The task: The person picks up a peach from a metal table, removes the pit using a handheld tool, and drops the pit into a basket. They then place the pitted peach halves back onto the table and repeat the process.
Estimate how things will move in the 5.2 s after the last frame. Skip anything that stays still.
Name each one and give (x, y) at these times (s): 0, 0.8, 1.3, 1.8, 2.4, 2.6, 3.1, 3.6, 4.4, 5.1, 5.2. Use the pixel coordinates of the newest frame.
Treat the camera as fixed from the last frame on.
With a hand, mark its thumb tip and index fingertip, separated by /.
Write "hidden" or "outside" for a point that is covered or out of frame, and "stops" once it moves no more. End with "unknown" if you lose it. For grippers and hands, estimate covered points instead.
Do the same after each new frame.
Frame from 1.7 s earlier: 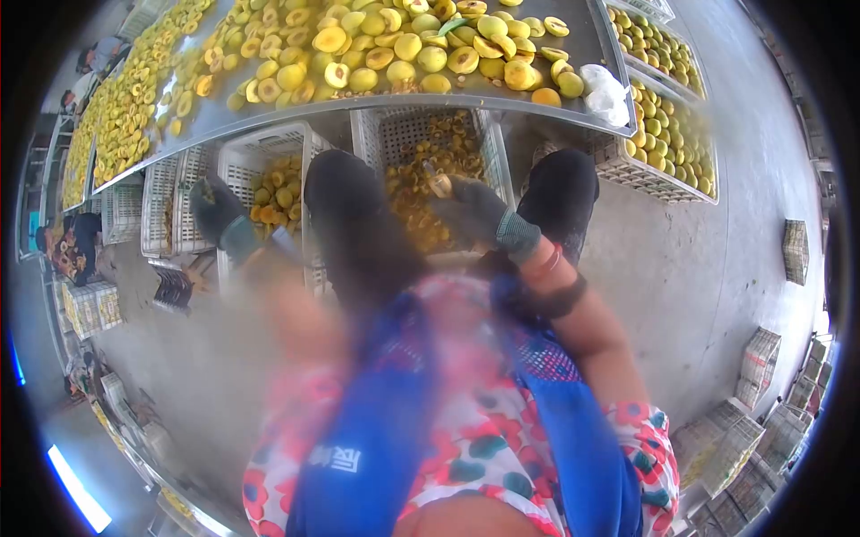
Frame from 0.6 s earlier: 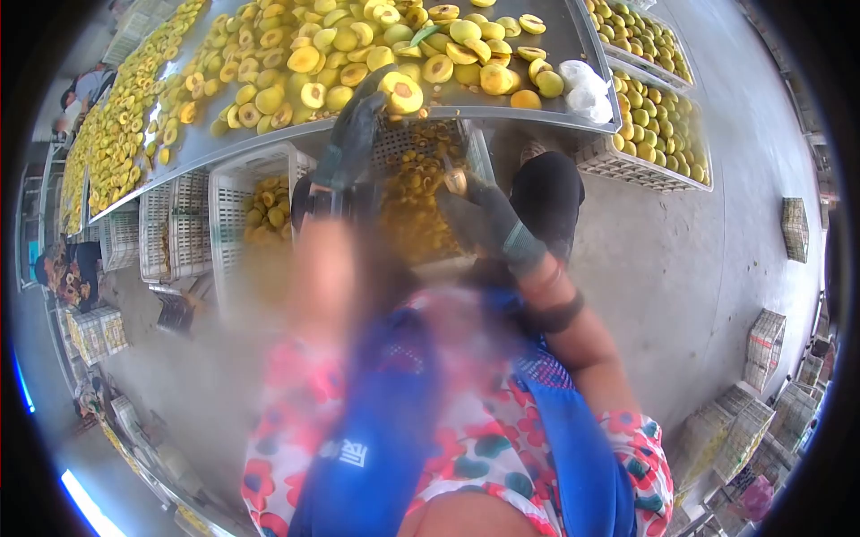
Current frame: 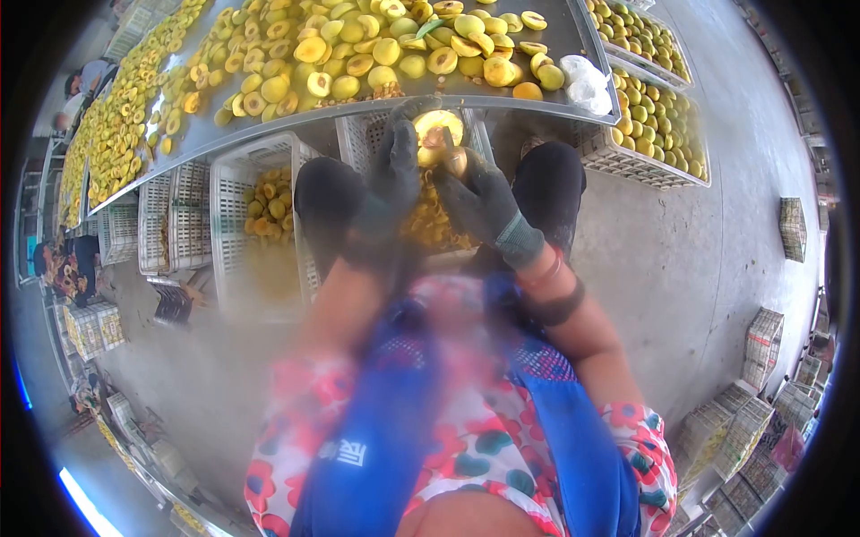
wooden-handled pitting tool: (454, 158) (445, 188) (423, 182) (451, 190) (471, 166) (465, 164) (455, 156) (454, 162) (435, 176) (429, 187) (429, 194)
yellow peach half: (437, 130) (441, 151) (412, 138) hidden hidden hidden hidden hidden hidden hidden hidden
yellow peach half: (413, 64) (413, 64) (413, 64) (413, 64) (419, 70) (421, 71) (405, 103) (394, 130) (415, 148) (416, 162) (417, 165)
left hand: (408, 125)/(432, 110) (431, 150)/(441, 132) (372, 124)/(412, 124) (223, 167)/(214, 163) (425, 74)/(416, 54) (427, 79)/(416, 62) (397, 124)/(391, 92) (380, 146)/(377, 122) (397, 136)/(415, 129) (404, 136)/(410, 133) (372, 127)/(415, 138)
right hand: (439, 179)/(439, 163) (440, 201)/(438, 211) (420, 205)/(418, 213) (436, 213)/(445, 199) (450, 185)/(461, 144) (455, 182)/(465, 135) (448, 178)/(451, 130) (449, 182)/(455, 133) (421, 212)/(414, 181) (423, 220)/(421, 184) (424, 226)/(421, 195)

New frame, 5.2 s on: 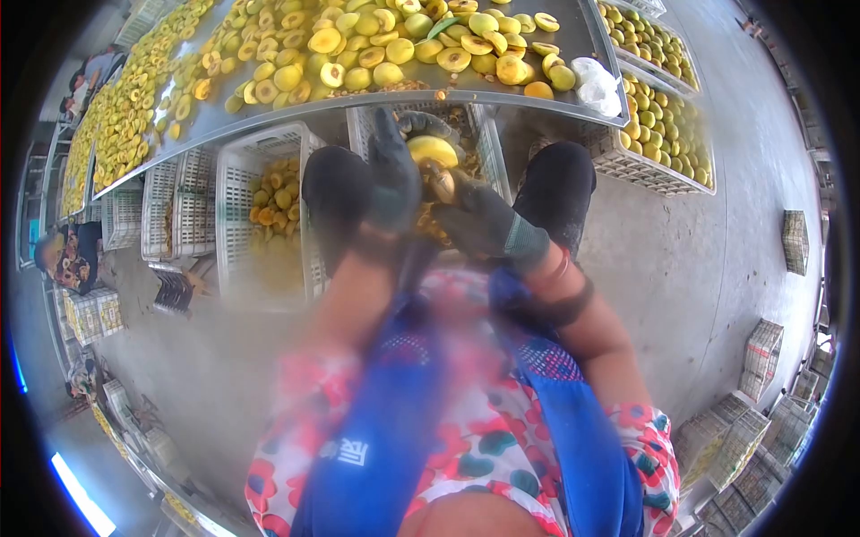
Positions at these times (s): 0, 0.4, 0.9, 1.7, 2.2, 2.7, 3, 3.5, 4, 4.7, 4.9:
wooden-handled pitting tool: (441, 183) (441, 192) (438, 196) (428, 203) (423, 194) (444, 138) (466, 132) (498, 131) (504, 135) (475, 143) (469, 146)
yellow peach half: (431, 152) (434, 160) (437, 165) (431, 173) (264, 157) hidden hidden hidden hidden hidden hidden
yellow peach half: (454, 59) (454, 59) (454, 59) (454, 59) (454, 59) (454, 59) (454, 59) (454, 59) (471, 52) (454, 112) (447, 118)
left hand: (388, 113)/(430, 127) (394, 116)/(445, 140) (410, 126)/(448, 152) (416, 129)/(449, 164) (255, 143)/(241, 143) (393, 124)/(390, 116) (428, 117)/(438, 125) (443, 65)/(425, 61) (476, 57)/(451, 49) (445, 108)/(454, 99) (439, 117)/(444, 104)
right hand: (435, 214)/(432, 184) (436, 224)/(435, 215) (437, 226)/(434, 220) (433, 229)/(424, 222) (426, 219)/(419, 183) (440, 158)/(442, 115) (462, 145)/(477, 103) (487, 146)/(507, 114) (495, 149)/(511, 120) (460, 161)/(477, 138) (453, 167)/(471, 142)

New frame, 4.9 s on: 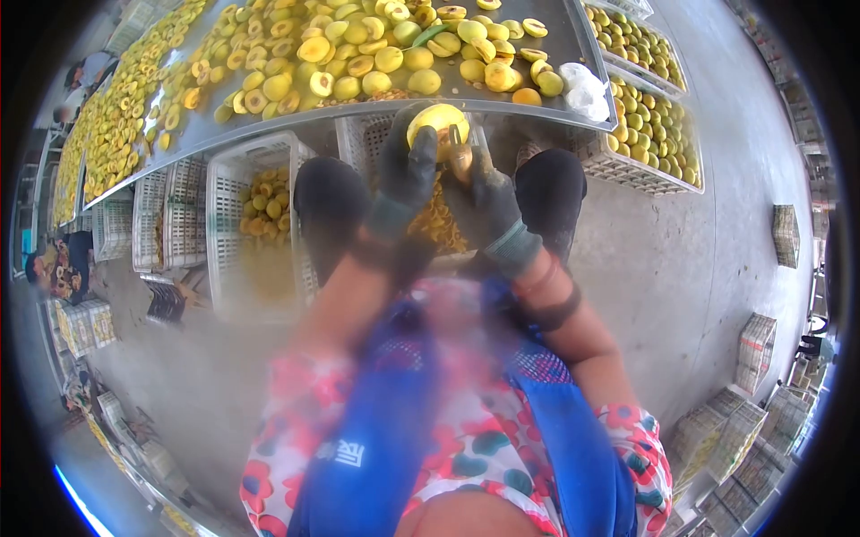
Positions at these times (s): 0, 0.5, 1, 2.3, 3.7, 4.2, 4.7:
wooden-handled pitting tool: (460, 157) (446, 177) (447, 189) (430, 182) (434, 178) (430, 200) (416, 190)
yellow peach half: (438, 129) (434, 141) (437, 151) hidden hidden hidden hidden
yellow peach half: (321, 83) (321, 83) (321, 83) (319, 82) (417, 143) (427, 155) (223, 190)
left hand: (430, 129)/(435, 115) (428, 136)/(431, 128) (440, 146)/(444, 136) (326, 79)/(305, 82) (410, 142)/(404, 126) (407, 148)/(417, 136) (229, 164)/(212, 162)
right hand: (444, 178)/(462, 153) (436, 199)/(439, 173) (440, 207)/(435, 213) (428, 200)/(434, 182) (419, 204)/(424, 180) (426, 223)/(417, 220) (413, 212)/(415, 206)

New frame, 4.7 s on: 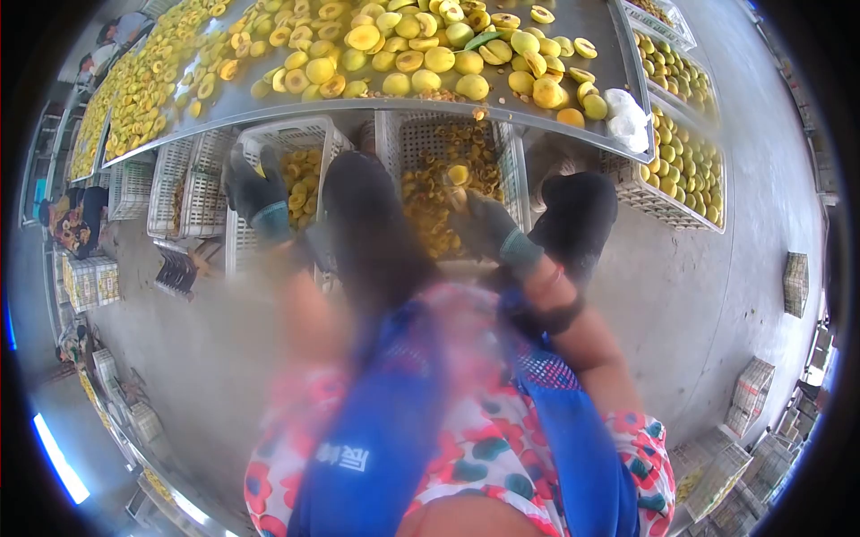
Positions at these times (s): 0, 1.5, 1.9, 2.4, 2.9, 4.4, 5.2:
wooden-handled pitting tool: (457, 197) (481, 179) (483, 189) (481, 197) (462, 208) (483, 173) (484, 188)
yellow peach half: (395, 85) (456, 147) (462, 154) (460, 155) (436, 143) hidden hidden
yellow peach half: (425, 82) (425, 82) (425, 82) (425, 82) (425, 82) (442, 108) (479, 158)
left hand: (269, 143)/(251, 139) (462, 153)/(458, 126) (458, 158)/(464, 141) (458, 164)/(455, 139) (440, 151)/(432, 130) (450, 131)/(437, 94) (470, 154)/(474, 137)
right hand: (452, 219)/(454, 213) (464, 202)/(474, 184) (463, 213)/(458, 194) (473, 216)/(463, 218) (459, 231)/(453, 230) (469, 194)/(478, 183) (472, 211)/(477, 192)

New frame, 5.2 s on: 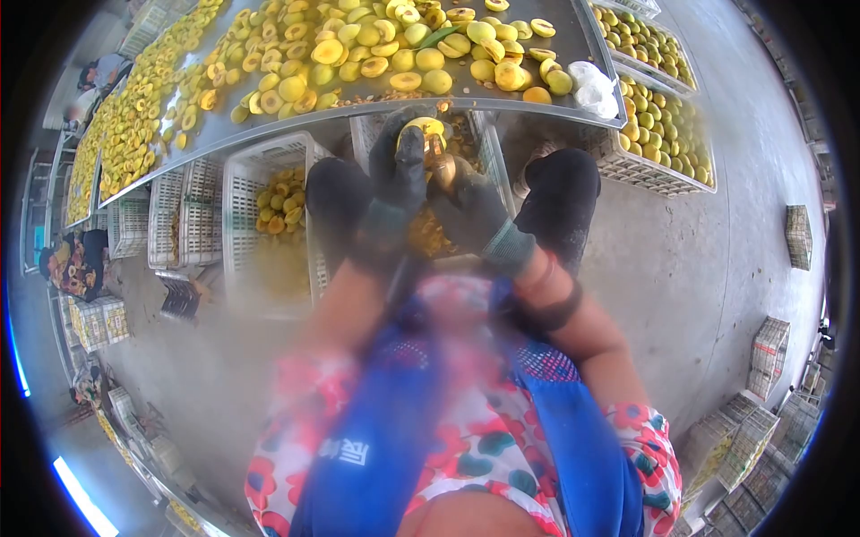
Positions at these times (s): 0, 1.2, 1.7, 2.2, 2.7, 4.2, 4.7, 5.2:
wooden-handled pitting tool: (442, 168) (439, 192) (427, 175) (441, 162) (454, 134) hidden (442, 170) (441, 167)
yellow peach half: (423, 136) (427, 155) (268, 156) hidden hidden hidden hidden hidden
yellow peach half: (406, 82) (406, 82) (406, 82) (404, 76) (417, 76) (236, 154) hidden hidden
yellow peach half: (430, 59) (430, 59) (430, 59) (430, 59) (430, 59) (430, 59) (430, 59) (389, 62)
left hand: (418, 135)/(424, 121) (416, 147)/(439, 136) (260, 149)/(249, 147) (406, 79)/(382, 83) (422, 88)/(412, 72) (258, 148)/(245, 148) (371, 65)/(364, 55) (400, 67)/(384, 55)
right hand: (433, 192)/(436, 173) (432, 214)/(429, 215) (419, 199)/(420, 203) (432, 180)/(437, 190) (442, 153)/(444, 152) (423, 198)/(429, 187) (433, 188)/(438, 183) (433, 182)/(441, 172)

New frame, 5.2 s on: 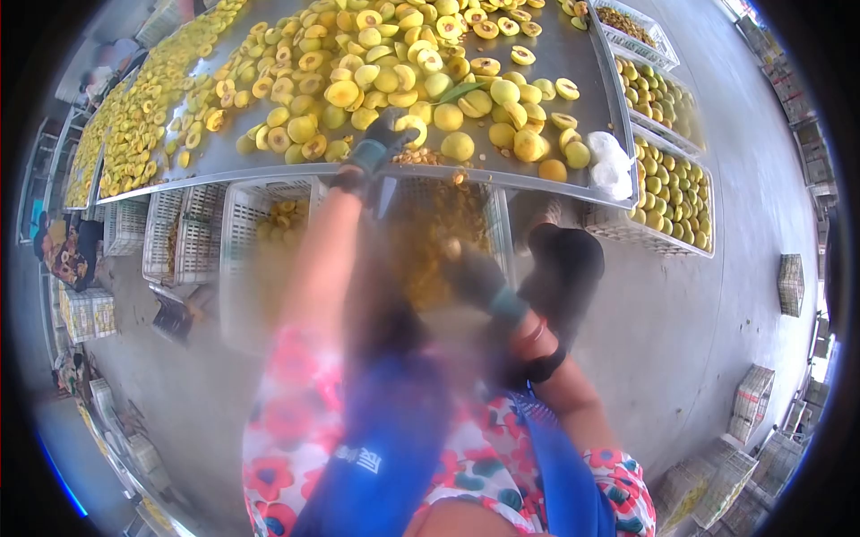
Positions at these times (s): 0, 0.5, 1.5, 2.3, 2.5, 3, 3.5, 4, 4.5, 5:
wooden-handled pitting tool: (451, 250) (458, 251) (466, 271) (458, 266) (458, 281) (453, 303) (440, 304) (419, 304) (420, 269) (475, 265)
yellow peach half: (410, 130) (436, 233) (454, 284) (448, 277) (448, 284) (440, 302) (420, 305) (404, 291) hidden hidden
left hand: (420, 132)/(403, 113) (431, 211)/(434, 189) (450, 259)/(449, 218) (444, 258)/(443, 217) (446, 260)/(448, 221) (432, 275)/(451, 241) (427, 275)/(443, 249) (409, 272)/(406, 239) (240, 207)/(215, 203) (479, 153)/(465, 132)
right hand: (442, 265)/(451, 254) (443, 273)/(444, 259) (451, 291)/(445, 290) (442, 267)/(436, 269) (450, 292)/(444, 301) (451, 316)/(447, 322) (439, 321)/(435, 327) (418, 323)/(418, 325) (416, 289)/(415, 292) (463, 280)/(462, 282)

